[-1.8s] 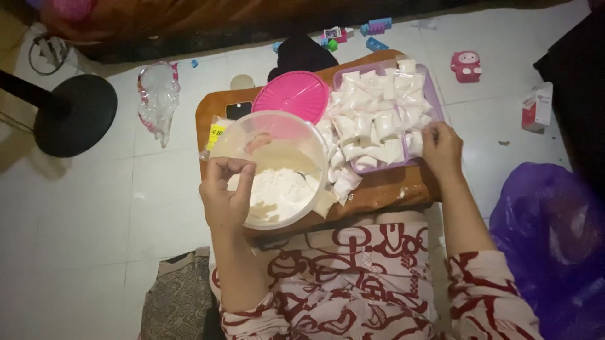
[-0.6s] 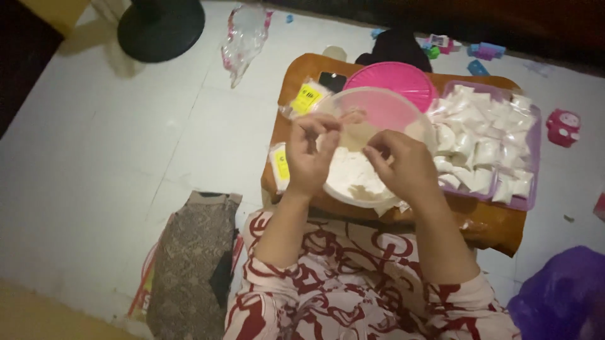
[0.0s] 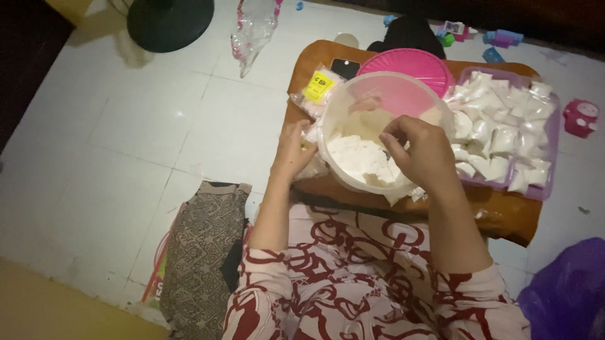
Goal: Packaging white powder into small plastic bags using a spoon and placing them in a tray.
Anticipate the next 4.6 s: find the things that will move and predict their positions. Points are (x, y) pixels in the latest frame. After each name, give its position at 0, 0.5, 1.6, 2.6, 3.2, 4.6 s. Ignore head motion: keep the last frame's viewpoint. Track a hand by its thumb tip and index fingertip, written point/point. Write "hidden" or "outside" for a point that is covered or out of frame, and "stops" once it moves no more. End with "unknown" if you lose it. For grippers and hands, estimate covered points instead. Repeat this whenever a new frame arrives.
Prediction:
small clear plastic bag: (310, 134) (291, 105) (398, 113) (396, 118) (460, 114) (400, 107)
left hand: (313, 145)/(309, 123) (296, 126)/(280, 111) (415, 153)/(401, 89) (400, 133)/(389, 123) (371, 116)/(375, 102) (405, 120)/(404, 66)
right hand: (387, 139)/(389, 136) (398, 131)/(400, 129) (404, 120)/(418, 100) (423, 111)/(421, 110) (515, 88)/(502, 93) (423, 107)/(418, 105)

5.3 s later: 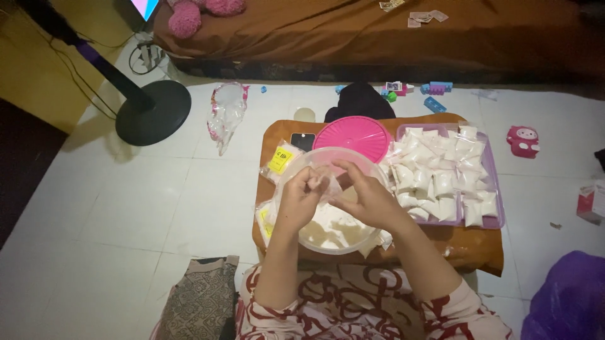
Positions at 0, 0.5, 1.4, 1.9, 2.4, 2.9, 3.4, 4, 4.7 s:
left hand: (326, 180)/(317, 189) (319, 171)/(325, 194) (347, 199)/(347, 175) (331, 177)/(329, 186) (342, 188)/(330, 163) (333, 171)/(332, 189) (335, 172)/(336, 186) (324, 169)/(315, 153) (354, 203)/(348, 175)
right hand: (335, 205)/(334, 161) (347, 183)/(344, 184) (353, 176)/(351, 183) (346, 189)/(348, 170) (345, 187)/(348, 170) (348, 182)/(340, 180) (335, 199)/(339, 198) (346, 185)/(354, 195) (344, 192)/(342, 199)

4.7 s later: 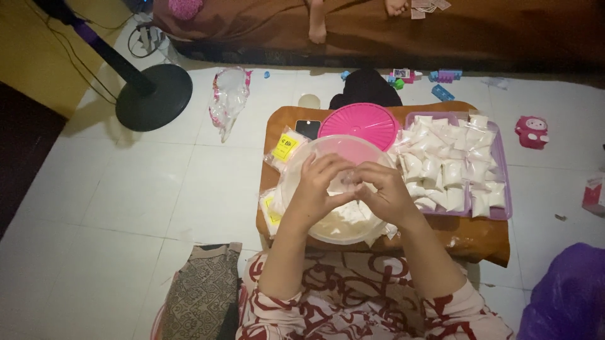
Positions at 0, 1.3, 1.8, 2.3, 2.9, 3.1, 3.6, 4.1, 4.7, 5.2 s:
small clear plastic bag: (346, 179) (344, 175) (342, 177) (329, 172) (323, 168) (320, 166) (320, 164) (318, 165) (321, 164) (338, 169)
metal spoon: hidden hidden hidden hidden hidden (349, 171) hidden hidden (354, 156) (398, 141)
left hand: (360, 195)/(355, 166) (358, 194)/(352, 162) (359, 193)/(345, 171) (354, 179)/(339, 167) (351, 168)/(332, 162) (345, 164)/(327, 161) (344, 163)/(323, 160) (343, 162)/(321, 161) (342, 164)/(320, 163) (349, 185)/(337, 159)
right hand: (352, 184)/(349, 191) (354, 201)/(339, 180) (352, 199)/(347, 188) (386, 151)/(375, 145) (370, 190)/(368, 193) (355, 170)/(355, 169) (339, 168)/(336, 159) (337, 166)/(335, 158) (367, 144)/(370, 138) (430, 123)/(432, 121)

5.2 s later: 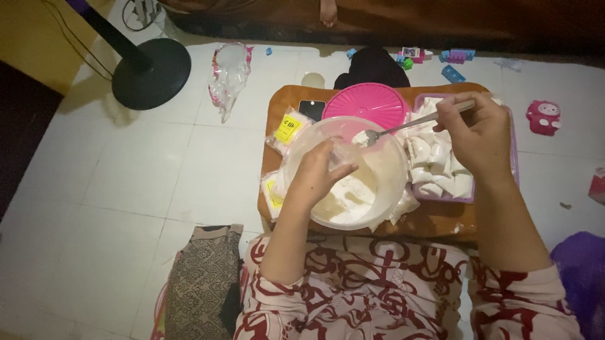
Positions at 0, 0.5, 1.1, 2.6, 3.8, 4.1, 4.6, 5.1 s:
small clear plastic bag: (342, 153) (339, 155) (324, 149) (341, 153) (323, 145) (319, 143) (319, 144) (337, 149)
metal spoon: (406, 125) (369, 152) (372, 135) (396, 142) (387, 128) (339, 168) (352, 161) (404, 135)
left hand: (353, 170)/(341, 143) (357, 169)/(342, 149) (355, 157)/(329, 146) (357, 166)/(342, 151) (346, 145)/(330, 142) (342, 139)/(325, 138) (344, 139)/(326, 139) (350, 161)/(334, 148)
right hand: (442, 106)/(444, 104) (396, 143)/(396, 140) (397, 125)/(397, 124) (429, 123)/(425, 124) (431, 126)/(427, 132) (351, 151)/(353, 147) (372, 143)/(370, 139) (440, 118)/(439, 118)

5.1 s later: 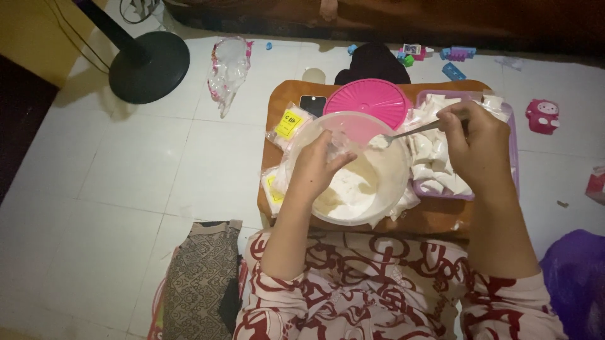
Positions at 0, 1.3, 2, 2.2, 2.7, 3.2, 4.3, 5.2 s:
small clear plastic bag: (340, 145) (340, 147) (326, 141) (326, 141) (331, 141) (341, 146) (334, 143) (328, 138)
metal spoon: (408, 132) (357, 156) (345, 187) (339, 189) (392, 142) (407, 138) (369, 143) (340, 171)
left hand: (354, 158)/(337, 144) (358, 163)/(343, 143) (351, 140)/(329, 143) (353, 141)/(328, 143) (352, 149)/(330, 147) (354, 162)/(341, 138) (357, 150)/(337, 146) (351, 142)/(330, 139)
right hand: (446, 115)/(444, 115) (380, 154)/(373, 155) (353, 169)/(354, 167) (343, 176)/(342, 173) (431, 118)/(420, 124) (442, 119)/(435, 118) (406, 164)/(402, 161) (347, 154)/(354, 155)

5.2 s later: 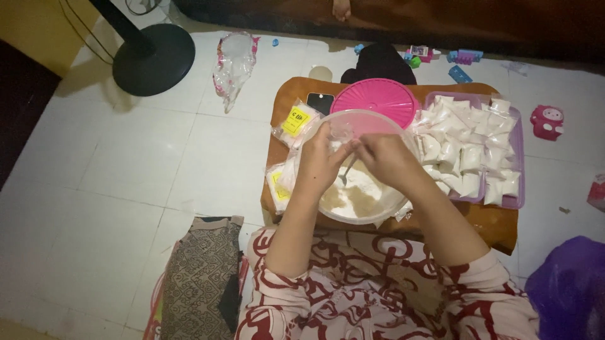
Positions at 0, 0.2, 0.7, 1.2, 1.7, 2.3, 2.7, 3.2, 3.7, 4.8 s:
small clear plastic bag: (339, 135) (339, 135) (349, 141) (354, 146) (349, 141) (344, 137) (342, 136) (348, 142) (353, 147) (342, 140)
metal spoon: (349, 168) (370, 146) (418, 130) (421, 125) (375, 149) (374, 160) (353, 182) (405, 136) (417, 134) (403, 133)
left hand: (363, 139)/(341, 136) (365, 139)/(342, 135) (364, 155)/(347, 139) (365, 164)/(352, 136) (366, 157)/(354, 140) (365, 143)/(341, 145) (360, 142)/(339, 141) (373, 153)/(349, 145) (367, 162)/(354, 138) (362, 150)/(347, 139)
right hand: (357, 151)/(363, 153) (392, 128)/(388, 131) (458, 114)/(455, 114) (475, 103)/(464, 105) (399, 150)/(396, 148) (386, 144)/(386, 143) (356, 166)/(356, 166) (447, 115)/(437, 120) (460, 115)/(454, 116) (445, 131)/(443, 129)

